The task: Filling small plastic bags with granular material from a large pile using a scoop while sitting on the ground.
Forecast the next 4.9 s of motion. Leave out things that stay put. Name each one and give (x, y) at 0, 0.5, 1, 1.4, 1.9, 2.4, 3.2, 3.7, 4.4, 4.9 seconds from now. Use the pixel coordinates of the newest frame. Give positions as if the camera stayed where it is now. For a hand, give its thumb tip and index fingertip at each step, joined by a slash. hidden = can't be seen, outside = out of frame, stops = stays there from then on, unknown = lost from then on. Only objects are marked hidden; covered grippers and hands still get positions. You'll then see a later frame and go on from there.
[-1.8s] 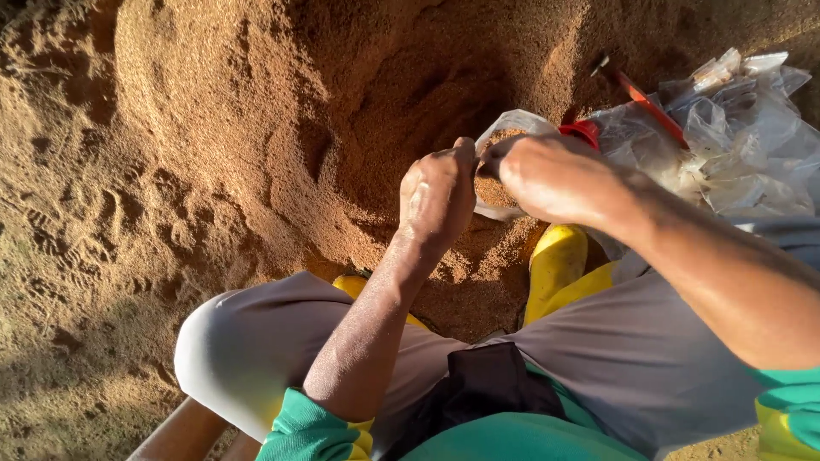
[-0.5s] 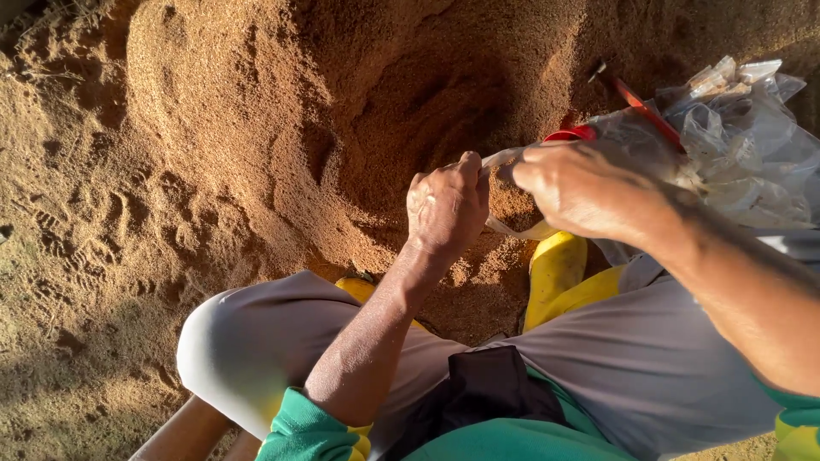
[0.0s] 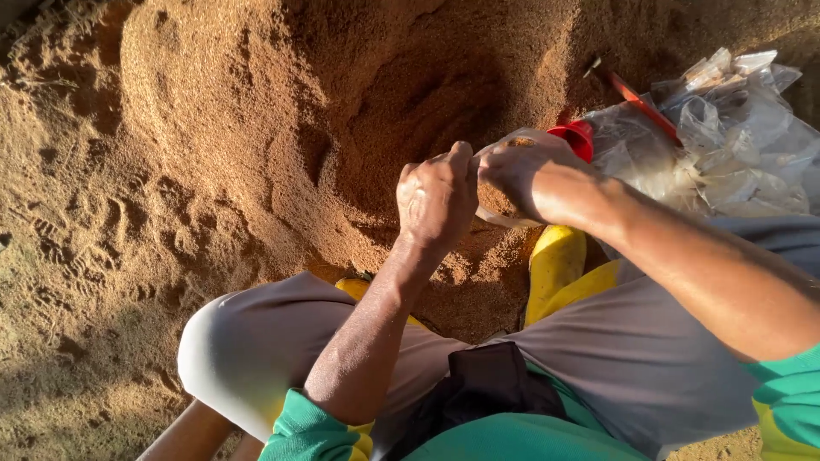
clear plastic bag filled with brown granules: (505, 187) (509, 186) (516, 190) (514, 174) (518, 189) (521, 188) (518, 192) (523, 189) (517, 183) (528, 181)
left hand: (480, 158)/(466, 170) (483, 162)/(470, 175) (488, 170)/(474, 177) (494, 163)/(486, 178) (480, 168)/(470, 176) (485, 168)/(477, 183) (482, 173)/(476, 184) (506, 204)/(463, 235) (467, 170)/(466, 179) (475, 186)/(472, 205)
right hand: (527, 173)/(516, 172) (539, 187)/(547, 197) (549, 205)/(538, 210) (528, 178)/(516, 178) (549, 190)/(544, 196) (549, 197)/(554, 210) (550, 201)/(554, 209) (558, 162)/(548, 152) (589, 161)/(603, 182) (580, 136)/(603, 164)

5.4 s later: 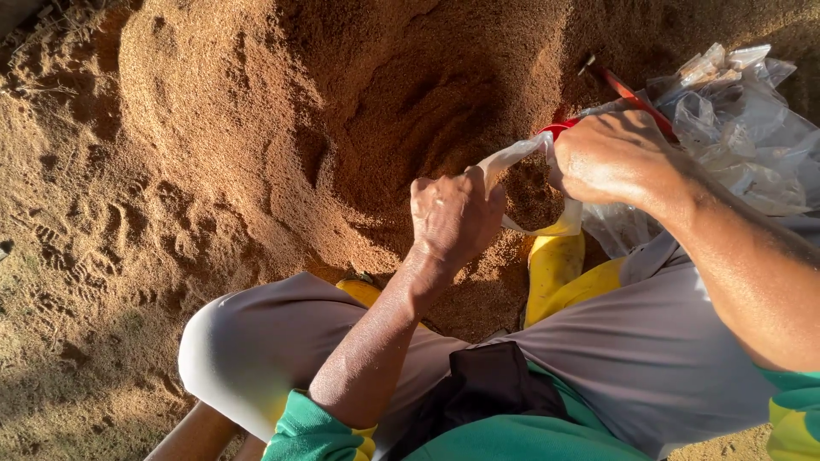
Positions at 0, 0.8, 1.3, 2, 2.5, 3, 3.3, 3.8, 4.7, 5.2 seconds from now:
clear plastic bag filled with brown granules: (529, 190) (528, 191) (526, 187) (518, 192) (515, 195) (519, 174) (515, 185) (513, 189) (509, 198) (515, 185)
left hand: (490, 184)/(476, 192) (478, 178)/(473, 194) (479, 149)/(476, 173) (462, 164)/(460, 190) (487, 168)/(482, 167) (485, 169)/(474, 170) (491, 167)/(477, 176) (488, 174)/(478, 179) (482, 159)/(476, 175) (497, 172)/(480, 179)
right hand: (588, 163)/(599, 175) (580, 179)/(600, 185) (599, 163)/(612, 178) (588, 172)/(599, 181) (548, 191)/(514, 168) (524, 214)/(515, 209) (544, 200)/(532, 197) (542, 203)/(523, 205) (536, 184)/(515, 184) (536, 202)/(529, 204)

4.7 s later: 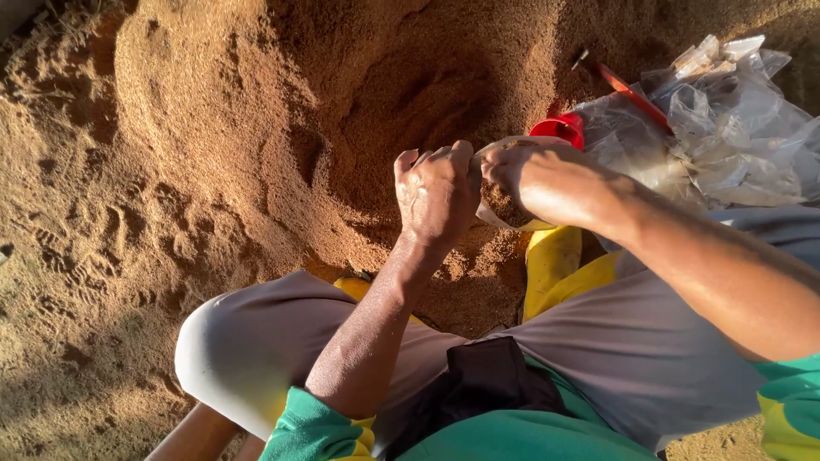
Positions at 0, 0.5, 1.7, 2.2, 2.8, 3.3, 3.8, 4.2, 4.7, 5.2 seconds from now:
clear plastic bag filled with brown granules: (504, 195) (511, 181) (512, 172) (516, 172) (525, 188) (516, 178) (530, 163) (531, 171) (512, 182) (516, 162)
left hand: (476, 156)/(470, 172) (493, 168)/(475, 176) (473, 202)/(458, 203) (475, 182)/(465, 197) (469, 184)/(462, 207) (488, 185)/(469, 196) (481, 168)/(480, 193) (493, 183)/(475, 201) (481, 136)/(481, 155) (489, 130)/(484, 147)
right hand: (532, 180)/(511, 180) (532, 199)/(525, 201) (517, 209)/(517, 207) (511, 196)/(504, 202) (610, 165)/(616, 175) (550, 118)/(558, 132) (547, 111)/(558, 120) (576, 114)/(587, 139) (545, 163)/(581, 185) (498, 175)/(505, 166)

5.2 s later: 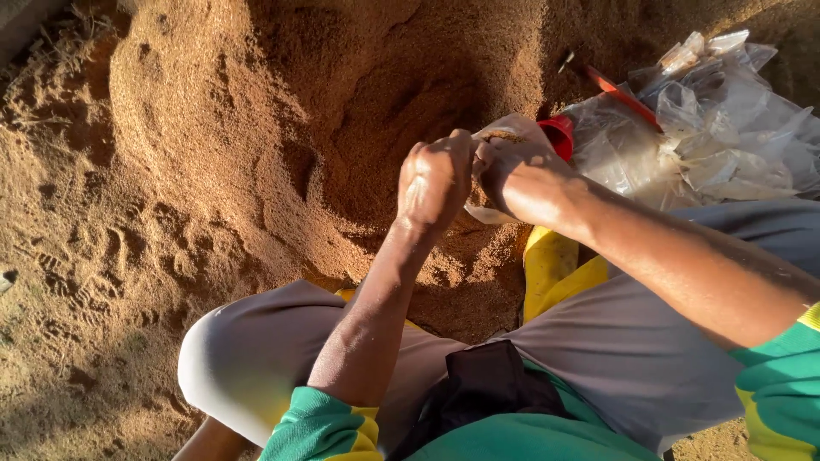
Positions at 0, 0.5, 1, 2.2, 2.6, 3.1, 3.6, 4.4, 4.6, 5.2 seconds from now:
clear plastic bag filled with brown granules: (500, 164) (492, 165) (492, 174) (506, 181) (501, 184) (508, 181) (505, 182) (494, 190) (492, 195) (495, 187)
left hand: (471, 134)/(468, 152) (456, 122)/(458, 152) (464, 127)/(466, 152) (455, 153)/(455, 176) (472, 164)/(448, 157) (466, 153)/(467, 167) (462, 156)/(458, 158) (465, 158)/(468, 169) (466, 165)/(467, 167) (468, 154)/(467, 160)
right hand: (486, 179)/(492, 169) (502, 177)/(478, 176) (508, 176)/(518, 182) (568, 138)/(581, 153) (504, 110)/(511, 124) (559, 134)/(574, 144) (535, 115)/(548, 140) (515, 168)/(500, 162) (480, 177)/(480, 185) (522, 185)/(529, 190)

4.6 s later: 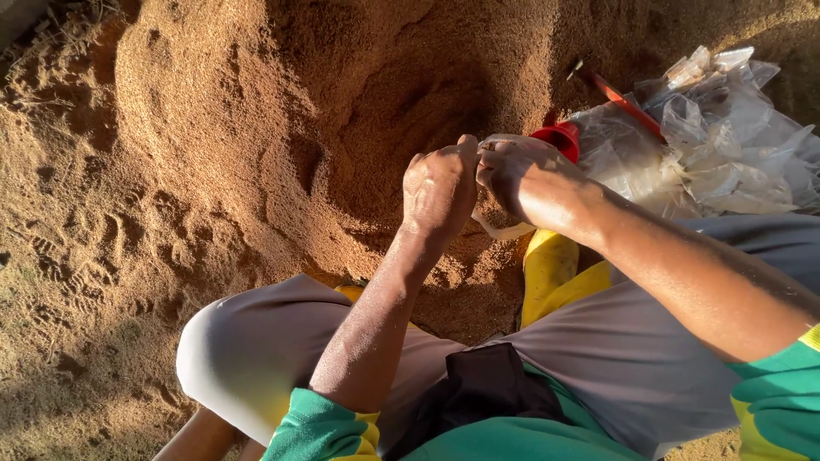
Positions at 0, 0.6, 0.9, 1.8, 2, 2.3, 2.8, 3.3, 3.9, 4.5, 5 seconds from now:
clear plastic bag filled with brown granules: (500, 199) (504, 191) (504, 192) (505, 184) (507, 184) (511, 184) (514, 184) (508, 186) (508, 174) (504, 174) (503, 182)
left hand: (475, 167)/(476, 169) (479, 157)/(477, 162) (478, 161)/(471, 165) (474, 159)/(473, 160) (474, 157)/(474, 163) (472, 158)/(475, 169) (475, 157)/(477, 163) (481, 161)/(474, 149) (475, 145)/(472, 158) (475, 148)/(471, 159) (473, 156)/(465, 156)
right hand: (489, 180)/(488, 188) (531, 190)/(537, 196) (532, 196)/(529, 199) (532, 202)/(526, 202) (536, 197)/(533, 200) (549, 204)/(550, 202) (541, 207)/(547, 211) (541, 194)/(543, 202) (524, 199)/(539, 212) (511, 178)/(515, 187) (535, 176)/(550, 187)

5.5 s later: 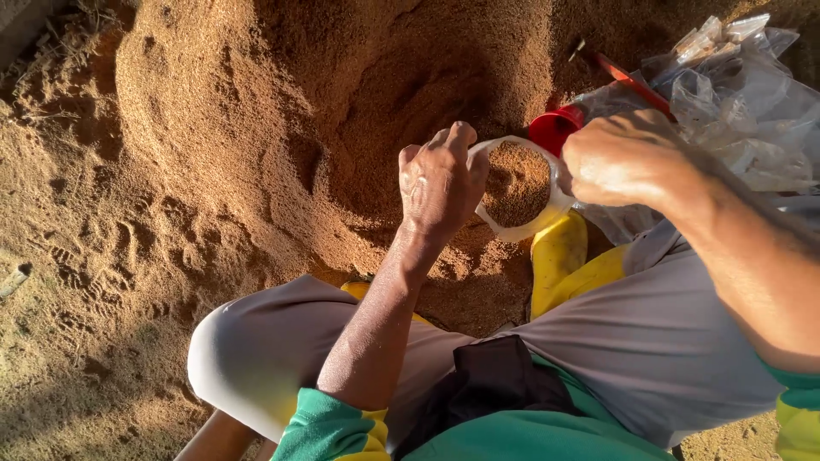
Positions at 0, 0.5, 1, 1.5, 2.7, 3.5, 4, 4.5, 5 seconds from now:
clear plastic bag filled with brown granules: (519, 187) (523, 180) (524, 189) (525, 178) (522, 167) (514, 168) (507, 167) (507, 163) (508, 177)
left hand: (477, 148)/(469, 156) (474, 175)/(461, 193) (473, 165)/(472, 179) (477, 196)/(470, 207) (466, 136)/(468, 161) (460, 135)/(459, 154) (468, 145)/(469, 123) (477, 146)/(456, 129) (493, 134)/(495, 109)
right hand: (594, 170)/(610, 181) (570, 126)/(592, 129) (576, 139)/(594, 150) (571, 91)/(585, 121) (540, 121)/(546, 120) (564, 149)/(592, 137) (565, 128)/(580, 151) (555, 119)/(573, 145) (539, 137)/(546, 145)

